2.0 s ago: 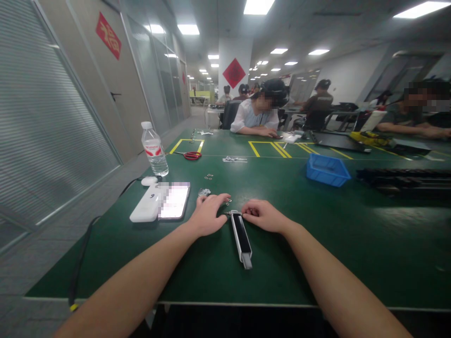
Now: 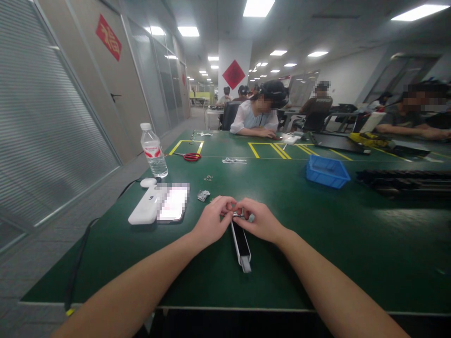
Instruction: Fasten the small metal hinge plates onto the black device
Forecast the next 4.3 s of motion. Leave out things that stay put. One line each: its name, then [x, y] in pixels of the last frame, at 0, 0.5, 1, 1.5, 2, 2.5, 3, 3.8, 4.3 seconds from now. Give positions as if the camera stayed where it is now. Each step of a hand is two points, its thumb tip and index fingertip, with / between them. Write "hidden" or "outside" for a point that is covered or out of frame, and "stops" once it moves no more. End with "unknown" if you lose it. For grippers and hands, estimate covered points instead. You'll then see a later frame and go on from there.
left hand: [230, 213]/[237, 207] [234, 215]/[238, 210] [235, 216]/[239, 212] [232, 215]/[238, 213] [227, 215]/[229, 214] [225, 216]/[226, 217] stops
right hand: [236, 219]/[235, 215] [236, 220]/[237, 219] [237, 220]/[237, 221] [238, 220]/[237, 220] [241, 218]/[240, 217] [246, 216]/[245, 216] stops

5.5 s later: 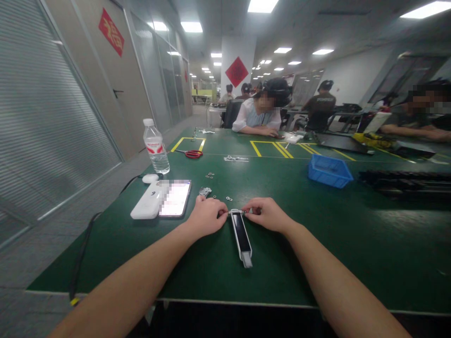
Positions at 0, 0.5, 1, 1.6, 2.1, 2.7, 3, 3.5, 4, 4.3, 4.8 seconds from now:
left hand: [226, 214]/[227, 216] [226, 214]/[226, 216] [226, 214]/[227, 216] [227, 214]/[227, 216] [226, 214]/[227, 216] [226, 214]/[227, 216] [225, 216]/[227, 216] [220, 213]/[230, 194] [221, 213]/[231, 194] [221, 211]/[230, 199] [221, 210]/[229, 202]

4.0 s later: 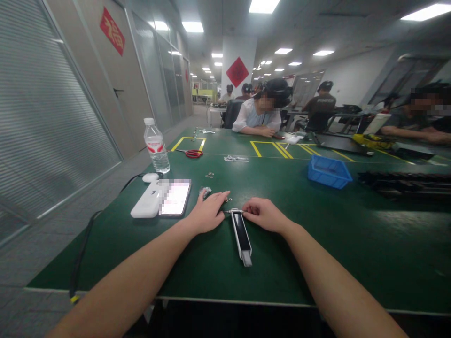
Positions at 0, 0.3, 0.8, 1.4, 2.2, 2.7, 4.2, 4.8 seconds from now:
left hand: [221, 212]/[231, 194] [221, 210]/[229, 199] [221, 210]/[229, 201] [220, 204]/[229, 194] [219, 212]/[231, 207] stops

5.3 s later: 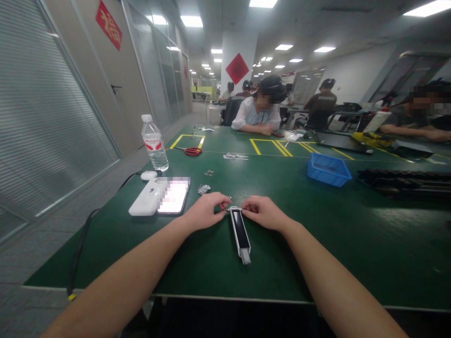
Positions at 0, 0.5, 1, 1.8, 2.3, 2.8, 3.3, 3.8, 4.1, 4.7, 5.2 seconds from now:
left hand: [223, 212]/[231, 206] [225, 212]/[232, 207] [228, 213]/[233, 208] [216, 211]/[231, 191] [216, 207]/[228, 190] [215, 204]/[224, 193] [225, 204]/[230, 191] [235, 210]/[235, 195] [235, 210]/[235, 196] [224, 211]/[228, 209] [224, 211]/[228, 211]

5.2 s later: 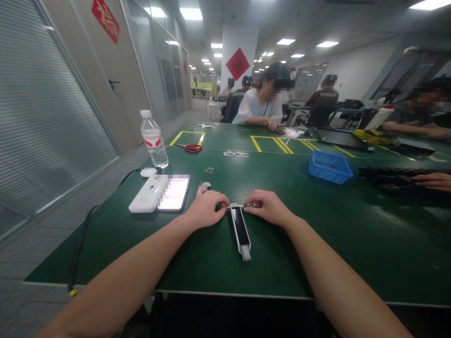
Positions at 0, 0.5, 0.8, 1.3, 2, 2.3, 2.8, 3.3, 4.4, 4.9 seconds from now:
left hand: [224, 208]/[229, 207] [224, 208]/[229, 208] [224, 207]/[229, 208] [224, 207]/[229, 208] [224, 207]/[229, 208] [225, 207]/[229, 208] [225, 207]/[230, 206] [222, 208]/[229, 201] [204, 193]/[206, 175] [202, 193]/[207, 185]

